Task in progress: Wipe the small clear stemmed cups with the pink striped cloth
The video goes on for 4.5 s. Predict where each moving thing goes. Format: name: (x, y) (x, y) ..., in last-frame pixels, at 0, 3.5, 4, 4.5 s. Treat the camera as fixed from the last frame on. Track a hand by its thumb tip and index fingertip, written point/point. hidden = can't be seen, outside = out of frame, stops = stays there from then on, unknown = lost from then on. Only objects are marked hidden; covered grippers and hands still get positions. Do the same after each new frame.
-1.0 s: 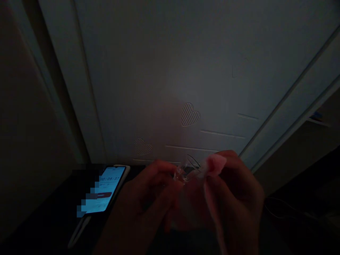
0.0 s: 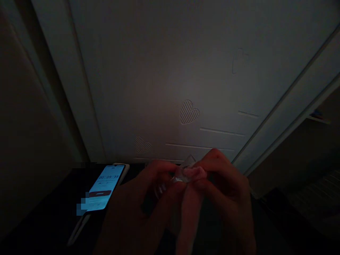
small clear stemmed cup: (178, 177) (189, 169) (187, 172) (185, 170)
left hand: (181, 180)/(182, 180) (179, 183)/(178, 185) (178, 179)/(168, 206) (176, 177)/(182, 181)
right hand: (194, 179)/(189, 177) (202, 169)/(199, 175) stops

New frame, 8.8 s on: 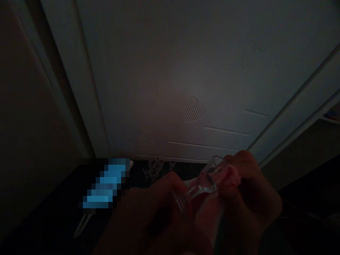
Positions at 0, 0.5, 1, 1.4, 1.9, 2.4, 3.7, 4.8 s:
pink striped cloth: (214, 202) (208, 206) (204, 209) (204, 204) (205, 199) (210, 204) (197, 205) (199, 205)
small clear stemmed cup: (203, 184) (200, 176) (200, 172) (201, 170) (173, 185) (176, 193) (162, 183) (159, 179)
left hand: (197, 217)/(184, 237) (206, 190)/(198, 195) unknown
right hand: (222, 180)/(215, 183) (215, 176)/(214, 179) (214, 179)/(212, 181) (215, 175)/(215, 177) (221, 168)/(216, 168) (222, 170)/(223, 164) (202, 187)/(193, 188) (205, 184)/(184, 182)

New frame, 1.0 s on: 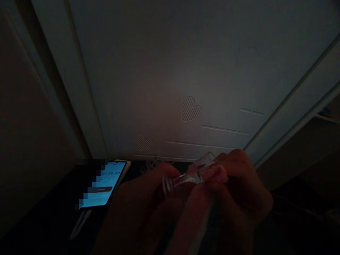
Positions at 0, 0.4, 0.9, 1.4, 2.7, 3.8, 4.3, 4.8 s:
pink striped cloth: (198, 205) (199, 200) (200, 196) (205, 200) (190, 201) (192, 201) (191, 202) (188, 205)
small clear stemmed cup: (195, 169) (196, 166) (166, 182) (170, 191) (156, 181) (152, 176) (154, 180) (158, 186)
right hand: (208, 175)/(205, 177) (210, 172)/(209, 173) (216, 165)/(211, 165) (217, 166)/(218, 160) (196, 183)/(186, 184) (199, 180)/(177, 179) (206, 175)/(195, 163) (197, 180)/(184, 172)

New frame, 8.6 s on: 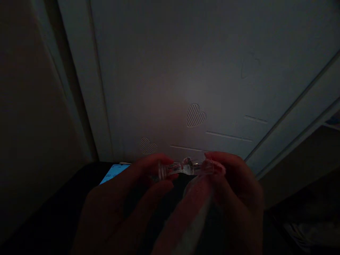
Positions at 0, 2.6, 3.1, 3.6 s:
pink striped cloth: (190, 209) (189, 211) (193, 205) (197, 204)
small clear stemmed cup: (186, 167) hidden (204, 175) hidden
right hand: (207, 171)/(207, 159) (204, 183)/(206, 181) (214, 175)/(215, 178) (213, 175)/(215, 179)

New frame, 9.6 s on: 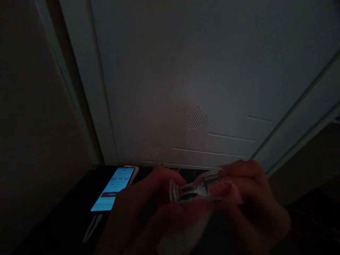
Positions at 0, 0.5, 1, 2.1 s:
pink striped cloth: (195, 216) (200, 214) (198, 218) (189, 222)
right hand: (218, 189)/(213, 190) (218, 191)/(212, 195) (219, 191)/(213, 190) (205, 189)/(200, 189)

